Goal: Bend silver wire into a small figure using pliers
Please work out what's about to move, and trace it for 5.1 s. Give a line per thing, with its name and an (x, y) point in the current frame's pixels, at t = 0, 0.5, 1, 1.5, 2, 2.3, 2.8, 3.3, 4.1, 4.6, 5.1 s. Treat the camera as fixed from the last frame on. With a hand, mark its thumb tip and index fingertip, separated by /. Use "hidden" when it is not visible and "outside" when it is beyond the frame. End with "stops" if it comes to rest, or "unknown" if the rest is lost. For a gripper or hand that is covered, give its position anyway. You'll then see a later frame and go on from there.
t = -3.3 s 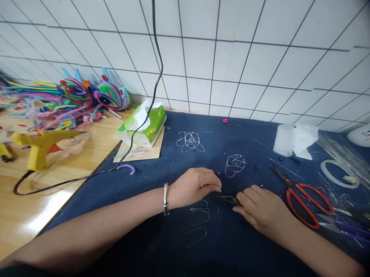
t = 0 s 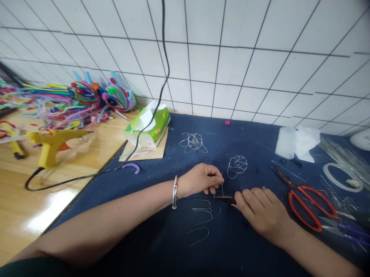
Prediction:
yellow-handled pliers: (230, 200) (229, 199) (229, 200) (228, 200) (229, 199) (229, 199) (230, 199) (232, 202) (236, 200) (239, 206) (239, 205)
U-shaped silver wire: (220, 188) (220, 187) (220, 187) (220, 187) (221, 187) (221, 187) (221, 186) (218, 192) (208, 182) (198, 179) (198, 179)
U-shaped silver wire: (217, 210) (217, 210) (217, 210) (217, 210) (217, 210) (217, 210) (217, 210) (217, 210) (217, 210) (217, 210) (217, 201)
left hand: (224, 180)/(223, 184) (225, 181)/(223, 185) (224, 181)/(222, 185) (225, 181)/(223, 185) (225, 181)/(223, 185) (225, 180)/(222, 184) (223, 180)/(223, 184) (223, 184)/(225, 190) (215, 174)/(216, 179) (204, 180)/(205, 179) (219, 211)/(216, 209)
right hand: (243, 204)/(236, 195) (243, 204)/(237, 196) (242, 204)/(236, 194) (242, 203)/(236, 195) (242, 203)/(236, 194) (242, 203)/(236, 195) (238, 207)/(236, 196) (237, 209)/(236, 201) (238, 208)/(239, 199) (244, 214)/(246, 211) (244, 214)/(246, 210)

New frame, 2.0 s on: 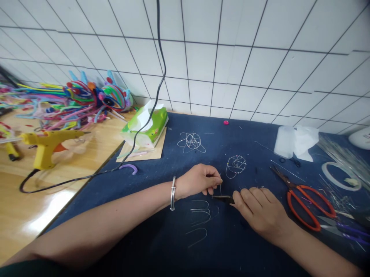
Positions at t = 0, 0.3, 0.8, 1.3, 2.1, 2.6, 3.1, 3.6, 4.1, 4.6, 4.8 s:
yellow-handled pliers: (227, 199) (228, 199) (229, 199) (230, 202) (234, 200) (238, 206) (237, 205) (241, 204) (241, 193) (236, 197) (236, 198)
U-shaped silver wire: (219, 187) (219, 187) (219, 186) (216, 193) (206, 183) (196, 179) stops
U-shaped silver wire: (216, 210) (216, 210) (216, 210) (216, 210) (216, 210) (216, 210) (215, 201) (215, 192) (214, 184) (216, 185) (217, 186)
left hand: (223, 181)/(221, 185) (223, 180)/(221, 184) (221, 180)/(221, 184) (221, 185)/(223, 190) (213, 174)/(214, 179) (202, 180)/(203, 179) (217, 212)/(214, 210) (219, 211)/(224, 213) (214, 174)/(216, 177) (218, 175)/(216, 180) (219, 177)/(217, 181)
right hand: (240, 203)/(234, 195) (240, 204)/(234, 195) (236, 207)/(235, 196) (235, 209)/(234, 202) (237, 209)/(238, 200) (242, 215)/(245, 211) (242, 214)/(245, 210) (244, 212)/(245, 208) (243, 201)/(244, 192) (242, 205)/(242, 194) (242, 205)/(242, 193)

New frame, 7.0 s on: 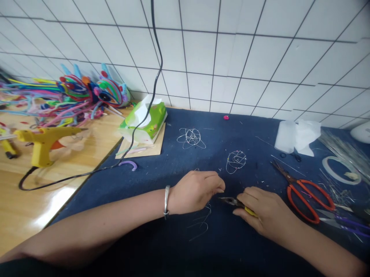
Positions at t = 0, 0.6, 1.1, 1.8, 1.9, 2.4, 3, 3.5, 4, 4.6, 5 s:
yellow-handled pliers: (235, 202) (236, 198) (235, 200) (230, 199) (230, 199) (229, 201) (229, 201) (228, 200) (230, 203) stops
U-shaped silver wire: (217, 195) hidden hidden (217, 187) (217, 187) (218, 189) (218, 188) (215, 191) hidden hidden hidden
left hand: (216, 189)/(222, 193) (219, 183)/(224, 185) (219, 183)/(222, 189) (217, 179)/(217, 185) (218, 180)/(218, 185) (219, 182)/(219, 186) (219, 180)/(219, 185) (219, 182)/(221, 185) (218, 191)/(223, 190) (216, 193)/(222, 194) (216, 193)/(222, 194)
right hand: (239, 211)/(240, 206) (240, 206)/(240, 200) (239, 207)/(240, 202) (239, 204)/(237, 193) (238, 205)/(236, 194) (239, 207)/(236, 196) (237, 207)/(235, 196) (235, 210)/(235, 196) (233, 214)/(234, 201) (232, 217)/(235, 211) (232, 215)/(237, 213)

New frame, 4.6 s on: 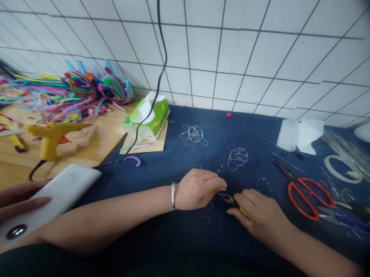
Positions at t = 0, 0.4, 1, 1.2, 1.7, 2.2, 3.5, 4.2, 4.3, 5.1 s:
yellow-handled pliers: (232, 200) (233, 200) (231, 198) (231, 198) (232, 198) (232, 198) (234, 192) (234, 194) (234, 194) (235, 197)
U-shaped silver wire: hidden hidden (201, 175) (200, 172) (201, 171) (200, 166) hidden hidden hidden hidden
U-shaped silver wire: (205, 194) (205, 194) (205, 194) (205, 194) (205, 194) (207, 195) (215, 183) (216, 182) (216, 182) (217, 189)
left hand: (219, 188)/(225, 189) (219, 187)/(225, 189) (209, 164)/(212, 168) (204, 162)/(204, 166) (203, 163)/(203, 163) (206, 193)/(205, 192) (219, 174)/(216, 178) (219, 173)/(216, 178) (218, 173)/(216, 178) (220, 180)/(221, 185)
right hand: (233, 211)/(237, 205) (234, 209)/(239, 207) (232, 208)/(236, 202) (233, 207)/(237, 202) (233, 206)/(236, 201) (233, 206)/(237, 202) (240, 199)/(240, 188) (240, 201)/(241, 190) (240, 201)/(241, 190) (238, 206)/(239, 199)

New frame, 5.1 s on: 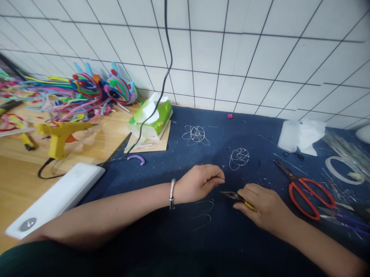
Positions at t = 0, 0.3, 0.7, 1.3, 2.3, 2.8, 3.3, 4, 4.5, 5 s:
U-shaped silver wire: (219, 187) (217, 184) (217, 179) (221, 181) (218, 187) (217, 191) hidden hidden (199, 168) (199, 168)
U-shaped silver wire: (207, 209) (207, 209) (207, 209) (207, 209) (207, 209) (207, 209) (207, 209) (207, 209) (208, 208) (212, 201)
left hand: (222, 179)/(223, 183) (220, 176)/(221, 180) (219, 171)/(217, 176) (222, 173)/(220, 179) (222, 180)/(224, 181) (221, 185)/(224, 185) (218, 176)/(221, 176) (205, 176)/(207, 176) (211, 204)/(214, 200) (213, 193)/(216, 195)
right hand: (239, 205)/(240, 198) (238, 203)/(240, 196) (240, 200)/(241, 189) (239, 199)/(238, 190) (235, 209)/(236, 195) (234, 210)/(236, 199) (232, 211)/(233, 198) (236, 204)/(235, 191) (238, 200)/(236, 188) (240, 200)/(237, 188)

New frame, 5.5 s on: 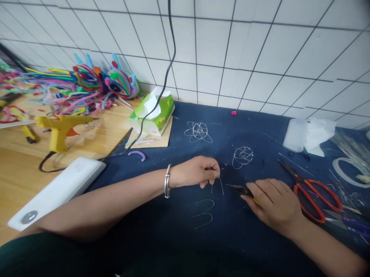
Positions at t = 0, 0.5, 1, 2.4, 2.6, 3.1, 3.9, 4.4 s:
yellow-handled pliers: (243, 190) (240, 195) (239, 197) (242, 188) (238, 193) (234, 197) stops
left hand: (218, 176)/(218, 179) (220, 176)/(219, 180) (219, 177)/(219, 180) (215, 169)/(216, 174) (218, 171)/(218, 175) (223, 177)/(222, 181) (224, 178)/(222, 182) (222, 174)/(223, 179)
right hand: (248, 198)/(248, 186) (247, 201)/(246, 189) (247, 202)/(245, 191) (242, 198)/(245, 186) (244, 200)/(245, 189) (243, 202)/(241, 192) (242, 203)/(241, 193) (241, 204)/(240, 192)

